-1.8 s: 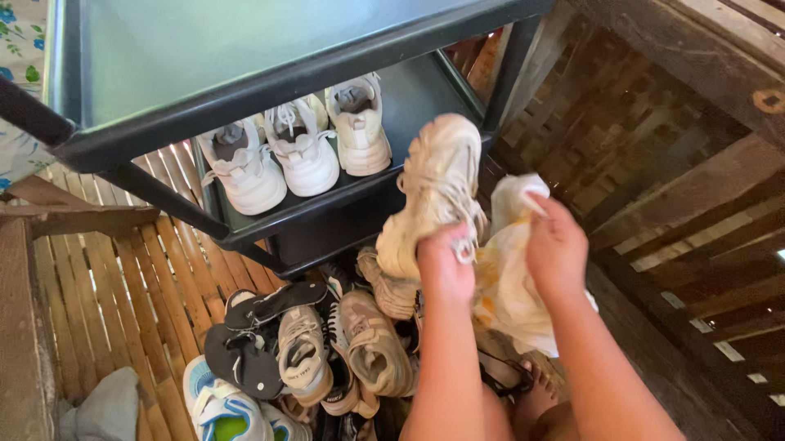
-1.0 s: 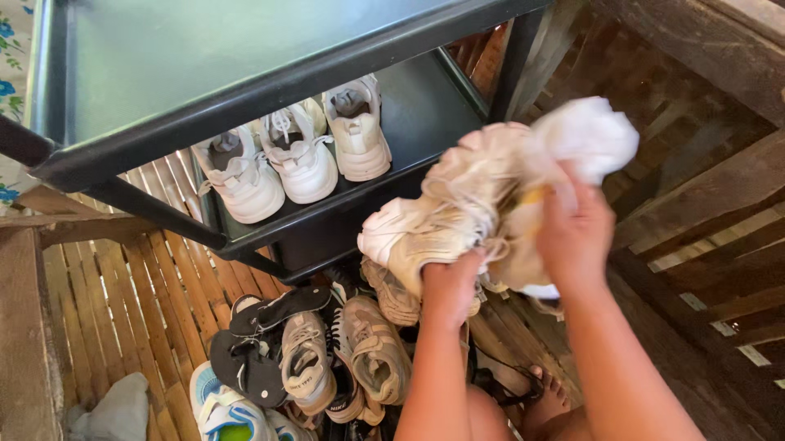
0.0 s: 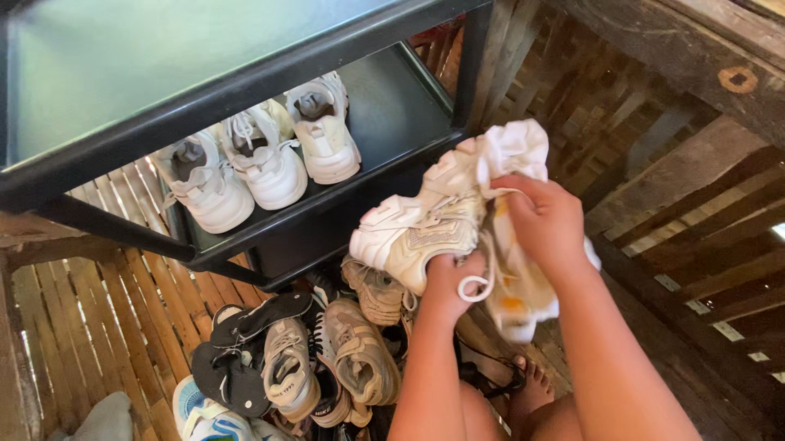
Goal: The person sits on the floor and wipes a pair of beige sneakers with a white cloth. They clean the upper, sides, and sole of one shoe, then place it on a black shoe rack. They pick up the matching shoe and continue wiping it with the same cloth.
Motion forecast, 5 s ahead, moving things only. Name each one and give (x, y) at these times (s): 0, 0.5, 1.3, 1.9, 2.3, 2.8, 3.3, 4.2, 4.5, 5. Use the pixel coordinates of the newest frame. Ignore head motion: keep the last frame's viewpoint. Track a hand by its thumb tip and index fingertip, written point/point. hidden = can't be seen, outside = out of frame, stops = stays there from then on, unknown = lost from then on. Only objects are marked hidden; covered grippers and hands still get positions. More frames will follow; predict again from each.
chunky beige sneaker with pink sole: (427, 214) (438, 228) (441, 230) (458, 201) (447, 202) (449, 203) (450, 202) (417, 203) (431, 198) (428, 192)
white cloth with yellow marks: (518, 230) (531, 216) (537, 227) (554, 206) (516, 201) (520, 267) (522, 320) (515, 259) (481, 285) (484, 296)
left hand: (476, 256)/(476, 243) (503, 262)/(508, 246) (499, 264)/(501, 248) (459, 239)/(464, 230) (439, 242)/(447, 228) (420, 234)/(432, 220) (414, 240)/(435, 220) (377, 237)/(404, 207) (393, 236)/(418, 212) (366, 244)/(401, 204)
right hand: (516, 199)/(501, 189) (483, 227)/(473, 222) (480, 238)/(472, 231) (551, 190)/(544, 164) (513, 201)/(498, 173) (514, 230)/(501, 220) (481, 253)/(470, 249) (491, 260)/(472, 256) (480, 274)/(466, 268) (483, 246)/(473, 223)

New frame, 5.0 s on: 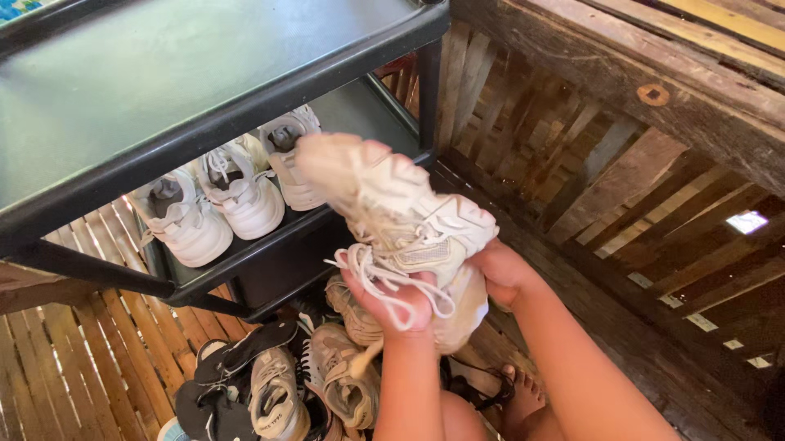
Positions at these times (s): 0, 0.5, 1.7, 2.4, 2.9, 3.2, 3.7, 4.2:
chunky beige sneaker with pink sole: (395, 208) (387, 205) (384, 201) (384, 210) (374, 220) (375, 226) (363, 218) (367, 222)
white cloth with yellow marks: (460, 304) (473, 300) (470, 263) (487, 279) (504, 248) (478, 254) (462, 240) (483, 264)
left hand: (338, 261)/(371, 221) (434, 247)/(418, 219) (430, 248)/(415, 234) (421, 250)/(407, 238) (400, 249)/(400, 237) (397, 250)/(401, 246) (396, 249)/(401, 244) (390, 245)/(395, 238)
right hand: (455, 256)/(445, 235) (477, 225)/(470, 220) (454, 250)/(450, 236) (460, 272)/(450, 265) (475, 232)/(471, 219) (467, 223)/(469, 211) (440, 268)/(430, 259) (466, 247)/(457, 234)

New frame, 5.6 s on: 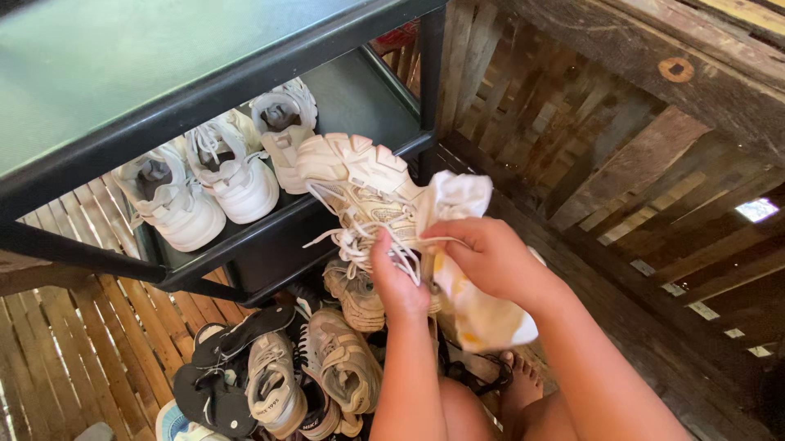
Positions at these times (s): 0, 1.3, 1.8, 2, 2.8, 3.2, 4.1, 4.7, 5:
chunky beige sneaker with pink sole: (364, 196) (408, 191) (429, 199) (420, 198) (366, 201) (368, 203) (427, 181) (402, 224) (403, 204)
white cloth with yellow marks: (472, 269) (482, 242) (520, 231) (506, 256) (455, 267) (477, 247) (480, 294) (460, 199) (474, 247)
left hand: (382, 231)/(397, 215) (431, 247)/(421, 226) (429, 249)/(417, 229) (426, 253)/(413, 223) (391, 245)/(385, 230) (391, 243)/(389, 229) (416, 220)/(421, 190) (409, 224)/(412, 209) (365, 236)/(377, 210)
right hand: (444, 245)/(425, 234) (476, 220)/(462, 206) (512, 181)/(512, 161) (484, 219)/(481, 211) (442, 264)/(436, 255) (446, 249)/(438, 235) (469, 225)/(460, 206) (444, 218)/(442, 207) (485, 202)/(485, 191)

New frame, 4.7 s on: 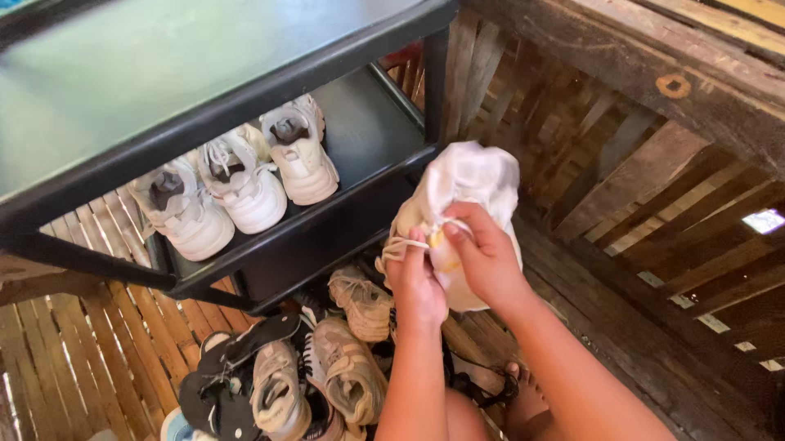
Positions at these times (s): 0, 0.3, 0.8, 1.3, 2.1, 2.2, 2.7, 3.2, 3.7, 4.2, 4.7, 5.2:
chunky beige sneaker with pink sole: (408, 233) (410, 213) (425, 209) (436, 220) (379, 133) (380, 131) (370, 117) (367, 123) (358, 121) stops
white cloth with yellow marks: (466, 208) (480, 256) (508, 254) (493, 277) (495, 258) (490, 257) (485, 263) (483, 270) (485, 278) (484, 265) (486, 282) (483, 283)
off-white mesh sneaker with white laces: (361, 304) (361, 304) (361, 304) (361, 304) (361, 304) (361, 304) (361, 304) (361, 304) (361, 304) (361, 304) (361, 304) (331, 309)
left hand: (415, 232)/(419, 218) (372, 244)/(384, 218) (357, 249)/(367, 209) (350, 232)/(366, 208) (412, 164)/(397, 156) (416, 173)/(397, 152) (372, 141)/(386, 119) (365, 137)/(374, 116) (367, 155)/(355, 111) (360, 152)/(339, 102) (391, 302)/(387, 272) (392, 323)/(389, 306)
right hand: (450, 227)/(448, 216) (491, 211)/(492, 200) (526, 205)/(533, 201) (546, 202)/(542, 196) (517, 200)/(511, 202) (513, 202)/(509, 203) (504, 205)/(500, 208) (470, 224)/(492, 202) (463, 230)/(475, 210) (467, 235)/(490, 201) (484, 244)/(504, 225) (478, 251)/(501, 238)

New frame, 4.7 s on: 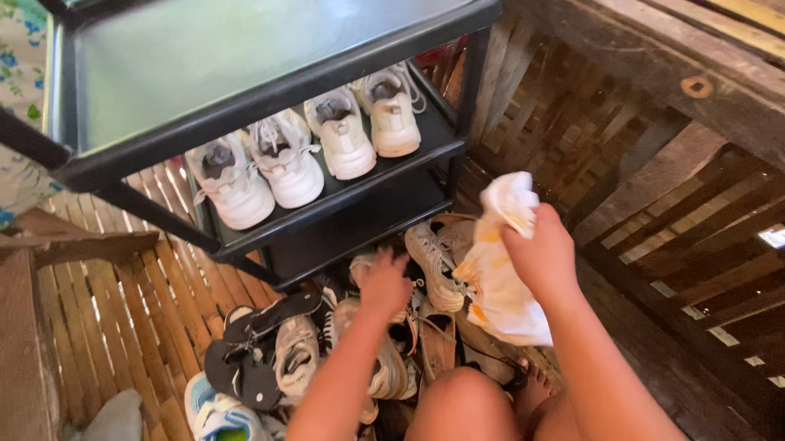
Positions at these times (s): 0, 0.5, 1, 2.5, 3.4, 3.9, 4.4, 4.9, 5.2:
white cloth with yellow marks: (503, 263) (499, 265) (500, 267) (490, 274) (481, 280) (463, 278) (471, 205) (458, 259) (469, 243)
off-white mesh sneaker with white laces: (372, 279) (375, 266) (361, 268) (347, 320) (356, 313) (352, 319) (383, 203) (320, 253) (363, 226)
left hand: (406, 282)/(404, 255) (404, 305)/(403, 289) (402, 287)/(404, 271) (346, 332)/(341, 332) (345, 302)/(339, 303) (365, 294)/(366, 291) (376, 220)/(390, 198) (349, 227)/(364, 212) (348, 229)/(358, 222)
right hand: (503, 227)/(524, 211) (497, 235)/(519, 224) (492, 238)/(514, 227) (479, 246)/(499, 227) (462, 259)/(480, 237) (450, 253)/(467, 232) (465, 198)/(482, 182) (471, 211)/(470, 201) (478, 199)/(483, 187)

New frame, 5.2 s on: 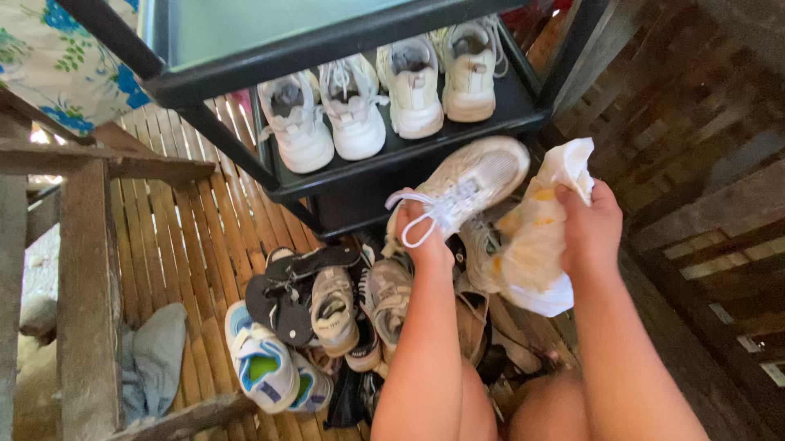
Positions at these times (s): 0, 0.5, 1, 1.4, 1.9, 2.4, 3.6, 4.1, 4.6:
white cloth with yellow marks: (540, 233) (575, 212) (570, 208) (570, 211) (571, 217) (544, 216) (538, 235) (534, 201) (567, 205)
off-white mesh sneaker with white laces: (460, 194) (493, 168) (489, 195) (484, 202) (482, 197) (464, 194) (470, 204) (457, 209) (474, 205)
left hand: (409, 199)/(419, 194) (478, 200)/(478, 191) (521, 217)/(524, 210) (521, 221)/(525, 210) (521, 213)/(522, 201) (510, 209)/(511, 201) (485, 202)/(493, 218) (508, 214)/(505, 221) (512, 217)/(511, 228)
right hand: (560, 187)/(568, 175) (602, 188)/(627, 158) (579, 191)/(596, 162) (574, 200)/(577, 176) (584, 194)/(589, 167) (566, 199)/(564, 174) (552, 199)/(556, 176) (527, 209)/(520, 185) (567, 201)/(572, 175)

